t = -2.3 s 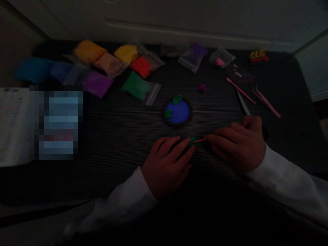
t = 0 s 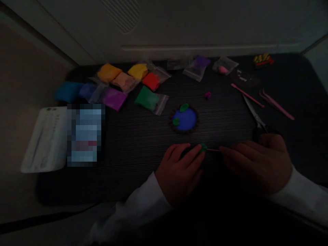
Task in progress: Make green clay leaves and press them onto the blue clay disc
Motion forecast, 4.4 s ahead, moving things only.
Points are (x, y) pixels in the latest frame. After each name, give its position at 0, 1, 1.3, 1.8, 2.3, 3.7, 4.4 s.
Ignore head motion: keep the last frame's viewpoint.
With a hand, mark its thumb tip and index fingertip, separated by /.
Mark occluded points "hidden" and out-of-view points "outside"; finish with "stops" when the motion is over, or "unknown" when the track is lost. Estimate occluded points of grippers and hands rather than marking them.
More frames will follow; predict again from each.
green clay leaf piece: (203, 148) (204, 151) (202, 153) (200, 154) (197, 151) (192, 146) (192, 147)
pink plastic clay knife: (218, 150) (234, 139) stops
left hand: (199, 172)/(207, 155) (202, 157)/(202, 150) (200, 161)/(199, 146) (199, 161)/(198, 146) (198, 157)/(193, 143) (191, 153)/(186, 137) (193, 153)/(188, 136)
right hand: (225, 157)/(221, 150) (219, 154)/(214, 144) (211, 159)/(205, 150) (207, 158)/(204, 154) (224, 134)/(222, 129) (199, 150)/(196, 148) (197, 150)/(196, 150)

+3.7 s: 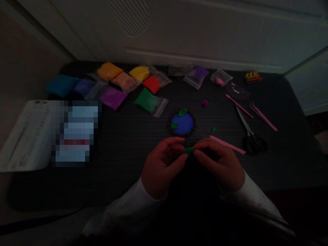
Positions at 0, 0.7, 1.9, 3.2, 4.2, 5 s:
left hand: (188, 157)/(183, 140) (190, 156)/(185, 140) (190, 156)/(187, 149) (186, 151)/(186, 147) (188, 153)/(189, 146) (191, 156)/(189, 146)
right hand: (196, 154)/(193, 152) (194, 154)/(192, 154) (196, 153)/(194, 153) (194, 156)/(192, 152) (199, 153)/(195, 151) (214, 135)/(214, 130)

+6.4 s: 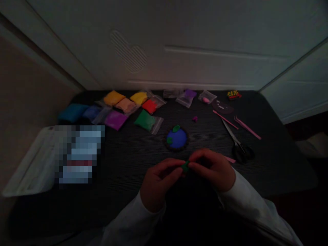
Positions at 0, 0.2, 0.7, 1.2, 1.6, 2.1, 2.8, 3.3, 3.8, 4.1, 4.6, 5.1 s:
left hand: (182, 170)/(184, 163) (180, 169)/(179, 159) (182, 170)/(179, 160) (184, 168)/(180, 159) (184, 168)/(181, 162) (185, 172)/(184, 164) (183, 171)/(180, 162) (185, 168)/(182, 162) (185, 173)/(182, 163) (186, 171)/(183, 161) (181, 165)/(181, 158) (183, 167)/(184, 159)
right hand: (189, 166)/(188, 162) (188, 170)/(184, 164) (187, 173)/(183, 169) (185, 174)/(185, 169) (190, 173)/(185, 170) (191, 174)/(185, 164) (190, 173)/(185, 166) (189, 172)/(189, 169) (191, 175)/(186, 170) (191, 172)/(189, 167) (194, 170)/(191, 166) (188, 173)/(185, 168)

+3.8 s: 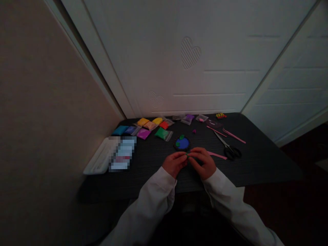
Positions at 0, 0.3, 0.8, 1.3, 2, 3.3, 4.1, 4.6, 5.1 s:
left hand: (187, 156)/(186, 154) (188, 157)/(186, 153) (185, 155)/(185, 153) (186, 156)/(187, 153) (188, 156)/(187, 154) (184, 153)/(184, 151) (178, 148)/(176, 159) (176, 147)/(177, 152) (179, 149)/(177, 155)
right hand: (191, 159)/(187, 155) (191, 158)/(190, 154) (193, 157)/(191, 154) (190, 159)/(187, 155) (190, 157)/(190, 155) (194, 155)/(192, 153) (192, 154)/(191, 153) (190, 157)/(187, 153) (185, 162)/(182, 158)

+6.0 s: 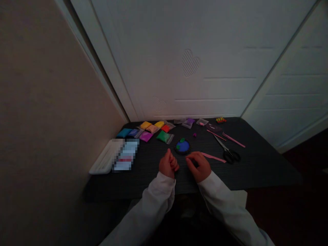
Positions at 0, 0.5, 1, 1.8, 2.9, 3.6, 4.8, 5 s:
green clay leaf piece: hidden (173, 157) (178, 159) hidden (182, 158) (180, 156) (181, 157) (182, 158)
left hand: (169, 149)/(169, 161) (175, 153)/(176, 145) (178, 155)/(177, 143) (183, 159)/(183, 156) (181, 158)/(180, 156) (182, 158)/(181, 154) (183, 159)/(182, 156) (183, 158)/(181, 157)
right hand: (189, 160)/(185, 159) (187, 160)/(184, 156) (180, 163)/(179, 158) (186, 161)/(182, 156) (187, 159)/(186, 151) (186, 160)/(183, 156) stops

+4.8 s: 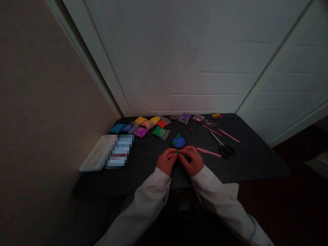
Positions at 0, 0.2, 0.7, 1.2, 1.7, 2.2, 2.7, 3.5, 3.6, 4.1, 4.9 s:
right hand: (182, 156)/(179, 152) (182, 156)/(179, 154) (184, 155)/(180, 153) (184, 154)/(181, 153) (185, 154)/(181, 152) (180, 156)/(178, 152) (182, 155)/(180, 155) (181, 161)/(181, 161) (182, 159)/(183, 159) (178, 160)/(178, 154) (195, 154)/(193, 151)

